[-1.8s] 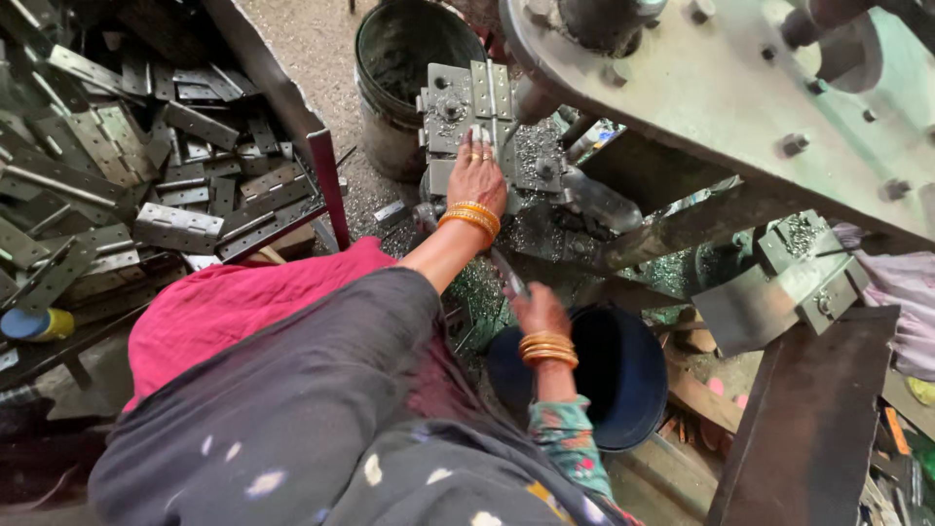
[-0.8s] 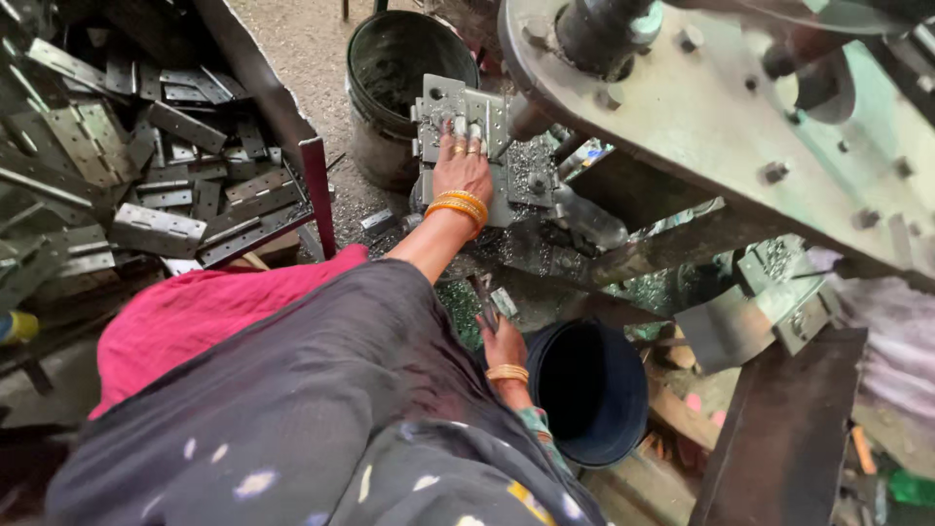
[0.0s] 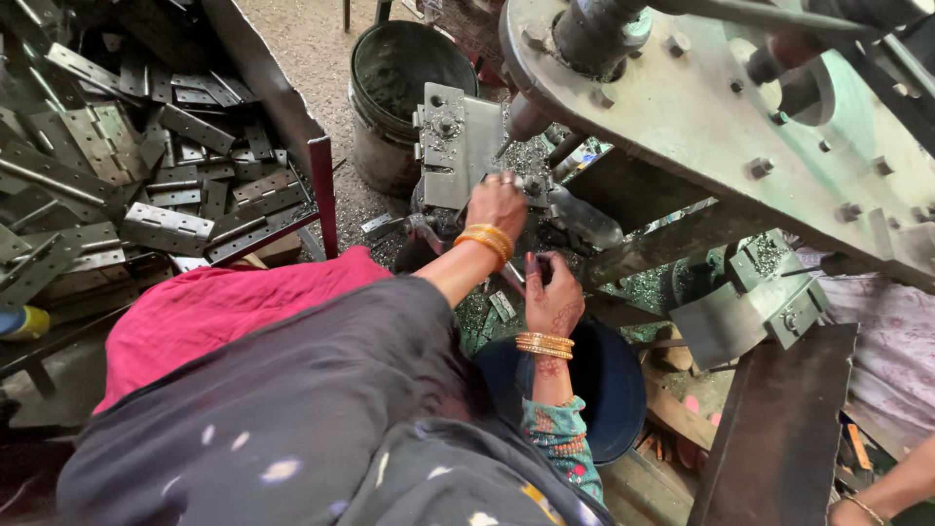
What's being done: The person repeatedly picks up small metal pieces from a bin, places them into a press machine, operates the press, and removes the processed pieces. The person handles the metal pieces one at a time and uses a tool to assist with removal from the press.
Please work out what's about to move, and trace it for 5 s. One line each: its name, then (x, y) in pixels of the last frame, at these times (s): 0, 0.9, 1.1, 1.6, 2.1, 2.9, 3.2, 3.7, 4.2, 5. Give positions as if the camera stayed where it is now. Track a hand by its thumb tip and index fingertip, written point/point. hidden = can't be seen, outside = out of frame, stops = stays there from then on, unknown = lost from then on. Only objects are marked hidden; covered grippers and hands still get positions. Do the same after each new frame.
metal press lever with black grip: (510, 272) (499, 262) (497, 282) (490, 289) (488, 301) (479, 284) (505, 272) (529, 271) (531, 254) (505, 265)
steel butt hinge: (500, 183) (487, 188) (486, 181) (485, 163) (487, 146) (476, 134) stops
steel butt hinge: hidden hidden hidden hidden hidden hidden hidden hidden (191, 218) (483, 193)
left hand: (516, 200)/(509, 198) (487, 202)/(485, 166) (486, 199)/(480, 168) (489, 189)/(481, 161) (485, 187)/(479, 163) (446, 217)/(442, 182) (222, 239)/(214, 226) (205, 216)/(202, 215) (224, 234)/(211, 220) (492, 229)/(487, 202)
right hand: (529, 257)/(536, 260) (513, 270)/(533, 263) (502, 310)/(518, 308) (495, 315)/(509, 322) (486, 321)/(496, 317) (507, 311)/(525, 308) (540, 258)/(552, 264) (557, 255)/(572, 262) (544, 238)/(554, 237) (514, 263)/(529, 260)

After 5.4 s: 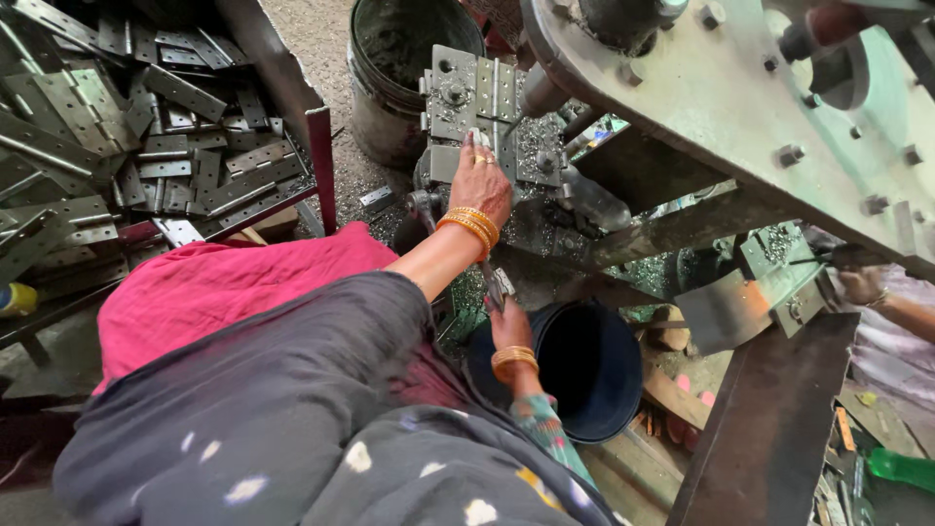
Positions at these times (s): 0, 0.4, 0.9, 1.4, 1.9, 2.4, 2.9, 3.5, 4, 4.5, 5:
metal press lever with black grip: (491, 281) (495, 262) (497, 274) (492, 278) (488, 276) (490, 280) (508, 263) (511, 254) (486, 284) stops
steel butt hinge: (492, 149) (494, 145) (499, 141) (492, 124) (495, 120) (494, 113) (526, 183) (496, 165) (499, 156) (497, 147) (503, 131)
left hand: (496, 184)/(485, 163) (496, 172)/(487, 151) (494, 173)/(492, 148) (490, 150)/(486, 126) (487, 159)/(486, 141) (485, 147)/(484, 130) (511, 201)/(519, 188) (498, 200)/(489, 180) (501, 184)/(492, 156) (497, 174)/(492, 146) (494, 166)/(490, 140)
right hand: (489, 294)/(503, 298) (500, 292)/(514, 299) (493, 293)/(502, 297) (493, 291)/(507, 300) (484, 294)/(492, 300) (486, 298)/(499, 299) (549, 244)/(552, 245) (531, 245)/(540, 247) (485, 303)/(498, 304) stops

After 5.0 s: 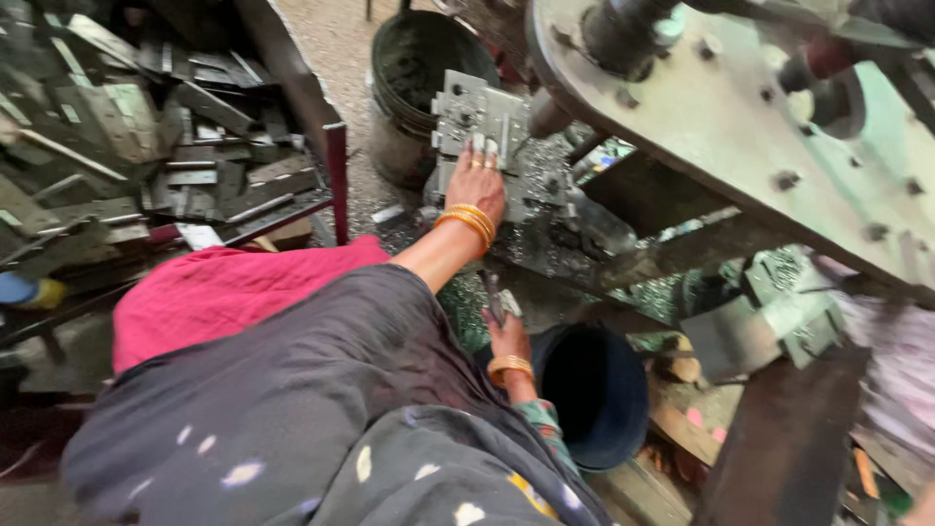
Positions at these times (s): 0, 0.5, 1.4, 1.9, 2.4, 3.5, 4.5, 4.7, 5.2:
metal press lever with black grip: (491, 292) (493, 293) (494, 254) (499, 255) (509, 259) (510, 263) (503, 278) stops
steel butt hinge: (501, 143) (511, 127) (496, 121) (496, 121) (496, 121) (496, 121) (496, 121) (496, 121) (493, 129)
steel butt hinge: hidden hidden (231, 173) (440, 194) (500, 186) (497, 177) (500, 168) (497, 169) (481, 146)
left hand: (494, 178)/(489, 153) (502, 167)/(502, 141) (258, 221)/(253, 196) (428, 202)/(421, 174) (498, 214)/(489, 199) (501, 208)/(485, 198) (500, 196)/(487, 182) (497, 197)/(485, 188) (473, 154)/(463, 125)
right hand: (484, 308)/(498, 312) (486, 315)/(498, 314) (527, 244)/(541, 252) (521, 245)/(537, 248) (517, 265)/(536, 262) (516, 279)/(535, 270) (508, 296)/(526, 302) (508, 298)/(525, 305) (505, 308)/(521, 310)

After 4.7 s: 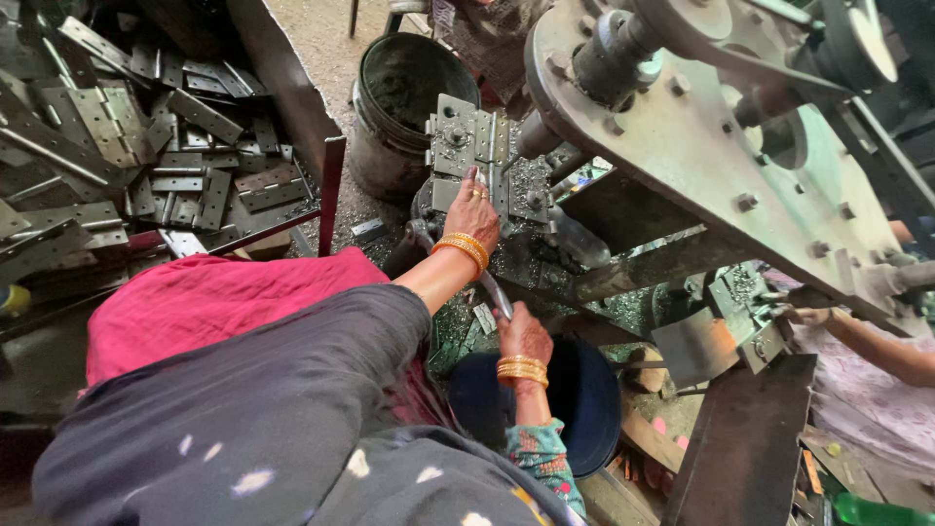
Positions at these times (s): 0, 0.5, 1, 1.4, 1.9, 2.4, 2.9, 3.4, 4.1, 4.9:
metal press lever with black grip: (492, 289) (486, 293) (498, 284) (496, 281) (505, 316) (505, 316) (500, 287) (481, 311) (481, 295) (493, 290)
steel butt hinge: (492, 137) (489, 150) (468, 141) (458, 162) (537, 311) (550, 299) hidden hidden hidden hidden
steel butt hinge: (489, 187) (475, 165) (470, 161) (457, 173) (532, 283) (509, 231) (494, 200) (495, 186) (490, 151) (515, 197)
left hand: (489, 214)/(476, 204) (468, 172)/(459, 145) (453, 140)/(441, 138) (444, 156)/(438, 143) (518, 287)/(514, 278) (493, 246)/(487, 232) (484, 220)/(479, 209) (483, 209)/(481, 195) (479, 183)/(480, 164) (512, 209)/(512, 201)
right hand: (496, 311)/(511, 319) (492, 321)/(507, 324) (502, 311)/(515, 313) (497, 303)/(513, 305) (541, 307)/(537, 297) (545, 303)/(545, 287) (496, 306)/(506, 301) (470, 327)/(485, 331) (484, 328)/(497, 328) (509, 281)/(523, 277)

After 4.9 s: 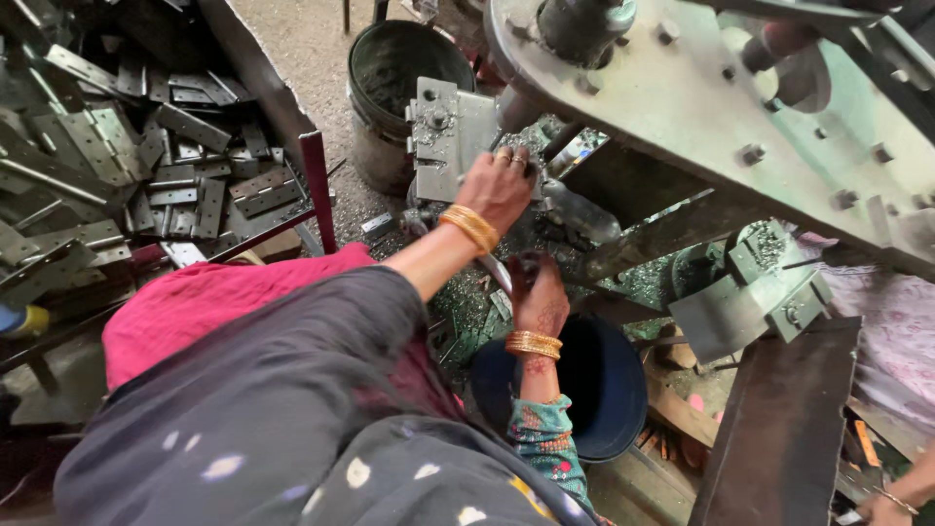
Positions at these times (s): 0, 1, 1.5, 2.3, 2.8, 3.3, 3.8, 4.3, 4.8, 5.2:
metal press lever with black grip: (495, 270) (500, 265) (490, 283) (487, 289) (497, 279) (488, 278) (491, 297) (502, 258) (508, 252) (509, 245)
steel butt hinge: (514, 172) (488, 181) (490, 167) (490, 160) (491, 124) (489, 114) (491, 127) (483, 117) stops
left hand: (511, 186)/(511, 177) (481, 198)/(479, 170) (481, 185)/(478, 161) (484, 181)/(482, 160) (480, 177)/(481, 161) (492, 172)/(485, 143) (484, 161)/(488, 138) (256, 235)/(254, 220) (209, 262)/(203, 258) (218, 264)/(203, 259)
right hand: (512, 261)/(527, 255) (506, 272)/(520, 264) (490, 290)/(500, 306) (481, 307)/(498, 313) (489, 298)/(504, 308) (487, 299)/(501, 303) (486, 310)/(498, 307) (520, 275)/(536, 267) (541, 257)/(551, 259) (544, 250)/(556, 255)

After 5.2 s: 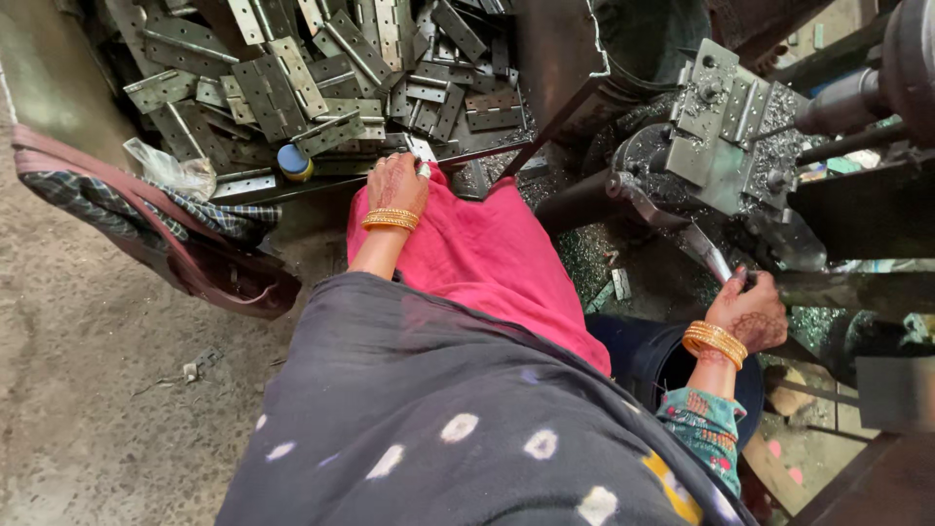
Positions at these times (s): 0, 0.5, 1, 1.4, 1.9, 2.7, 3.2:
left hand: (423, 171)/(412, 162) (426, 173)/(418, 162) (420, 149)/(371, 108) (409, 136)/(397, 105) (413, 151)/(361, 109) (409, 133)/(405, 107) (426, 150)/(428, 117)

